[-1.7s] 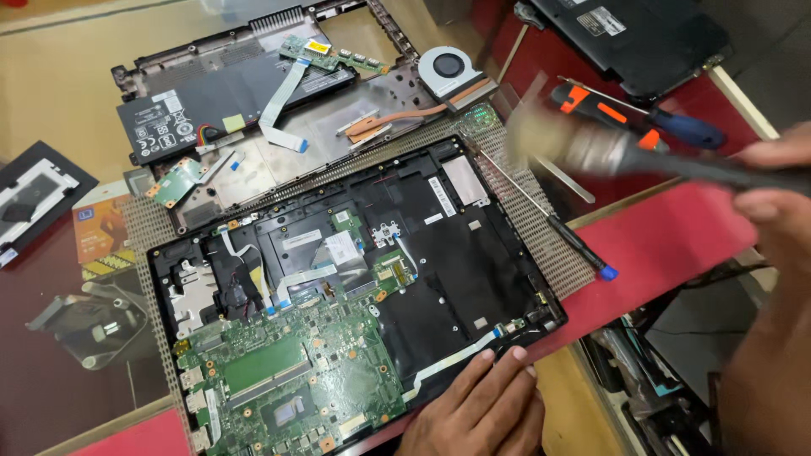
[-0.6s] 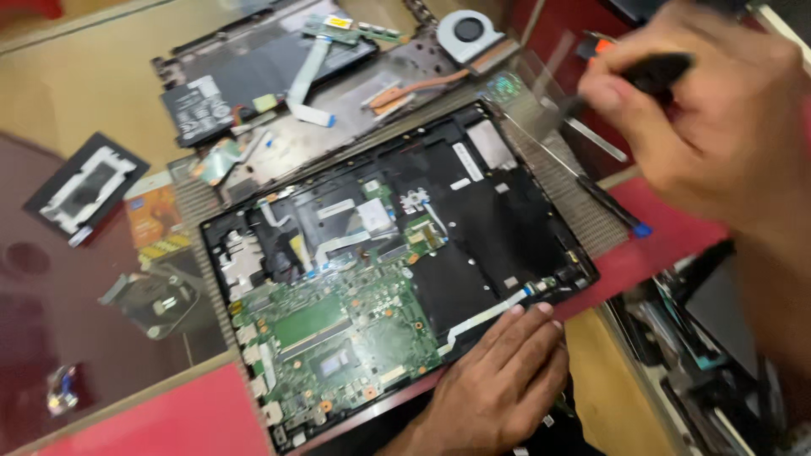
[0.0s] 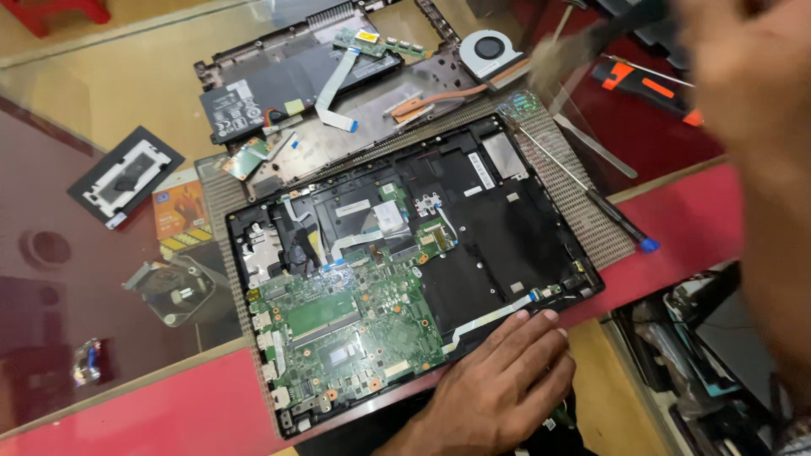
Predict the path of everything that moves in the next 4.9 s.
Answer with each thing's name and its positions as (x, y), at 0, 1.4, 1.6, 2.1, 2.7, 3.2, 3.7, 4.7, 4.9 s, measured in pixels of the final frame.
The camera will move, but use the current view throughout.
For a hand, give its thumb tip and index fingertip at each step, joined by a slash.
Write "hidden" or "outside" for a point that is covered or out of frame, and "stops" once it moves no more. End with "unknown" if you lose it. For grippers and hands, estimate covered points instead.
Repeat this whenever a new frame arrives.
black-handled paintbrush: (602, 35) (600, 136) stops
small Wi-Fi card with antenna wires: (560, 413) (560, 413) (560, 413) (564, 413) (559, 410) (426, 318) (423, 300) (456, 233) (466, 223)
left hand: (564, 377)/(570, 361) (486, 330)/(483, 296) (483, 333)/(503, 304) (491, 325)/(494, 295) (480, 345)/(468, 324) (448, 347)/(416, 289) (414, 316)/(414, 292) (425, 261)/(427, 234) (420, 287)/(414, 267)
right hand: (696, 7)/outside (559, 294)/(549, 288) (546, 300)/(541, 294) (544, 305)/(530, 298) (546, 338)/(534, 332) (499, 304)/(492, 288) (497, 308)/(488, 287) (467, 243)/(452, 216) (477, 233)/(458, 207)

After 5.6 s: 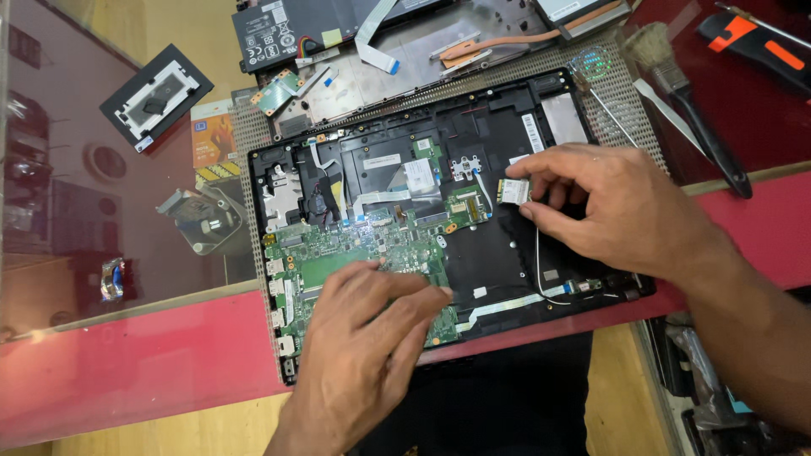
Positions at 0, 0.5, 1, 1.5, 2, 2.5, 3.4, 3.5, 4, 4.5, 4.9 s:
small Wi-Fi card with antenna wires: (513, 191) (496, 200) (491, 201) (492, 199) (486, 196) (485, 193) (484, 199) (484, 199) (488, 199) (489, 208) (487, 206)
left hand: (427, 311)/(446, 298) (420, 308)/(423, 298) (430, 279)/(434, 265) (432, 252)/(444, 227) (423, 260)/(426, 243) (421, 258)/(421, 252) (429, 268)/(438, 246) (429, 265)/(441, 244) (432, 277)/(444, 255) (436, 270)/(447, 254) (432, 277)/(442, 259)
right hand: (524, 212)/(509, 177) (514, 217)/(497, 186) (508, 220)/(491, 190) (506, 208)/(490, 192) (500, 207)/(485, 184) (500, 202)/(491, 185) (498, 203)/(486, 190) (497, 202)/(485, 191) (515, 187)/(505, 168) (504, 207)/(515, 216) (497, 201)/(515, 212)

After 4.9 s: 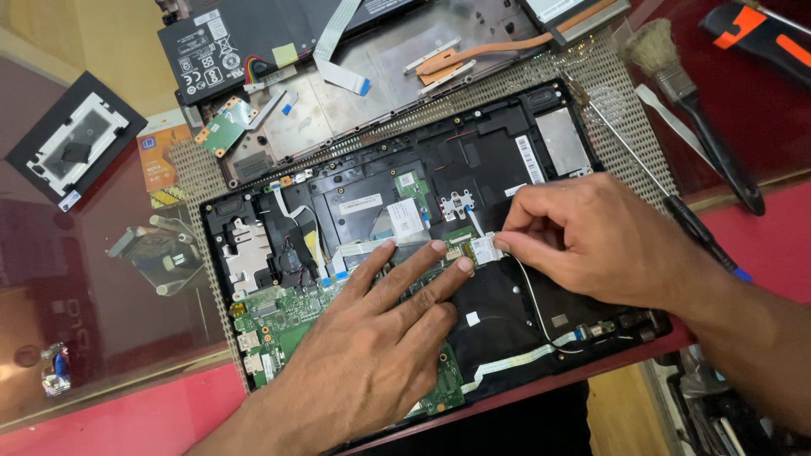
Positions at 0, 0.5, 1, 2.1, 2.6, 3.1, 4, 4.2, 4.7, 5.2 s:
left hand: (431, 342)/(441, 321) (433, 341)/(440, 319) (433, 340)/(440, 325) (434, 342)/(442, 323) (435, 342)/(443, 322) (434, 321)/(446, 303) (455, 92)/(463, 99) outside (507, 9)/(476, 4) outside
right hand: (496, 242)/(516, 253) (504, 273)/(502, 236) (496, 266)/(501, 243) (499, 267)/(485, 236) (496, 264)/(482, 244) (543, 192)/(530, 169) (701, 57)/(723, 68) (715, 59)/(734, 79) (698, 68)/(709, 88) (738, 31)/(759, 52)

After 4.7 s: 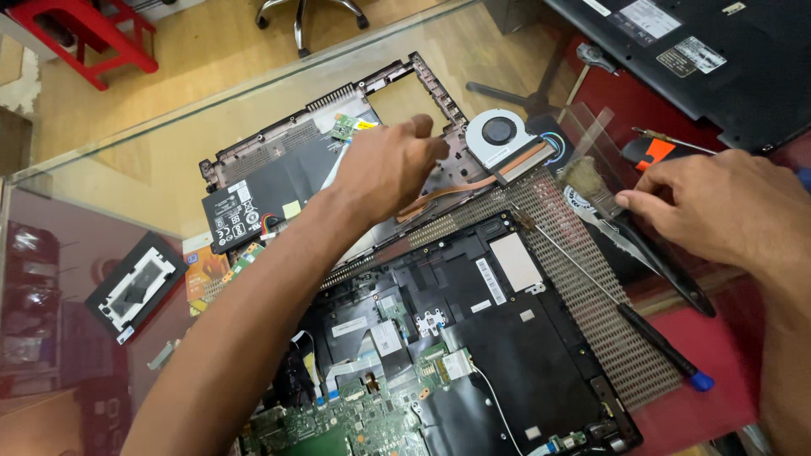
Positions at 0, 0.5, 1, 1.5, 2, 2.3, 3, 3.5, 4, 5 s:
long black screwdriver with blue cap: (615, 300) (615, 300) (615, 300) (626, 295) (640, 243) (532, 316) (534, 313) (536, 322) (532, 325) (507, 287)
tiny screw: hidden hidden hidden hidden hidden (381, 379) (375, 381) (376, 400) (377, 394) (324, 363)
left hand: (458, 167)/(435, 164) (445, 155)/(432, 161) (408, 218)/(409, 216) (436, 386)/(425, 383) (402, 394)/(395, 379) (390, 395)/(385, 378) (370, 393)/(374, 375) (376, 409)/(366, 404) (380, 410)/(376, 393) (330, 369)/(319, 367)
right hand: (622, 196)/(642, 206) (646, 168)/(672, 180) (714, 116)/(722, 118) (615, 293)/(640, 296) (642, 255)/(642, 260) (550, 333)/(540, 326) (549, 329)/(544, 325) (551, 342)/(544, 335) (548, 342)/(535, 333) (591, 306)/(575, 272)

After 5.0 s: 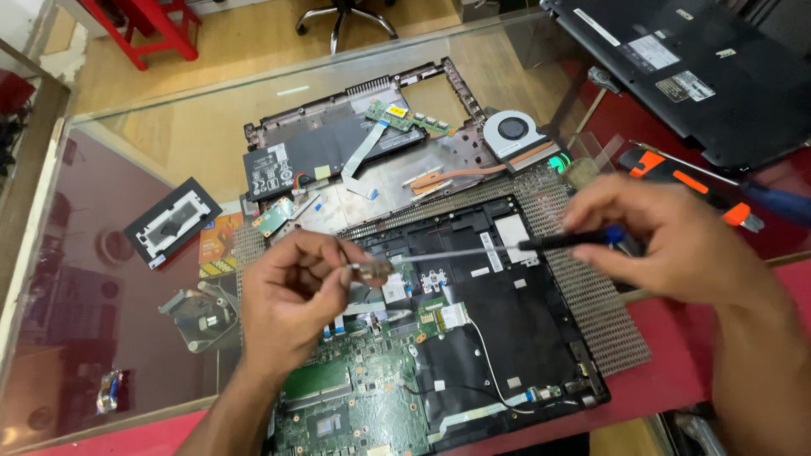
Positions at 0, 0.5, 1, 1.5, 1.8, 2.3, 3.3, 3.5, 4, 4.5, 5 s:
long black screwdriver with blue cap: (507, 247) (564, 186) (604, 171) (605, 169) (642, 182) (621, 214) (601, 235) (606, 239) (606, 244) (589, 244) (646, 204)
tiny screw: (348, 267) (384, 258) (424, 240) (429, 234) (485, 261) (479, 306) (472, 317) (473, 320) (472, 324) (470, 313) (552, 325)
left hand: (352, 274)/(344, 269) (387, 268)/(382, 254) (433, 254)/(419, 238) (410, 270)/(411, 235) (411, 321)/(447, 309) (429, 344)/(463, 314) (451, 325)/(455, 309) (448, 337)/(454, 298) (463, 324)/(464, 301) (463, 326)/(463, 300) (465, 331)/(457, 302)
right hand: (578, 261)/(567, 229) (638, 175)/(631, 147) (685, 154)/(678, 137) (694, 145)/(676, 128) (699, 161)/(698, 141) (701, 176)/(678, 142) (669, 195)/(637, 183) (671, 204)/(638, 199) (677, 205)/(636, 203) (654, 209)/(644, 173) (695, 181)/(662, 171)

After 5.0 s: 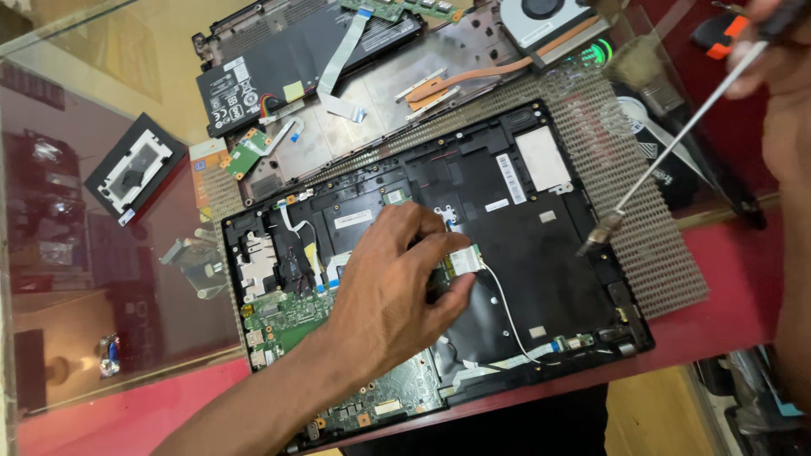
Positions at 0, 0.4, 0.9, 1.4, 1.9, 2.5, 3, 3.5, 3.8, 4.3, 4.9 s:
long black screwdriver with blue cap: (716, 94) (671, 93) (626, 93) (619, 128) (582, 109) stops
left hand: (475, 276)/(464, 243) (463, 290)/(469, 244) (443, 296)/(445, 251) (433, 291)/(420, 245) (424, 289)/(411, 245) (426, 285)/(412, 244) stops
right hand: (800, 52)/(746, 43) outside/(673, 31) (614, 61)/(631, 22) (604, 81)/(653, 54) (469, 279)/(460, 240) (474, 262)/(464, 233) (470, 267)/(465, 239) (467, 265)/(460, 239) (470, 266)/(460, 240) (469, 264)/(459, 243) (462, 270)/(457, 244)

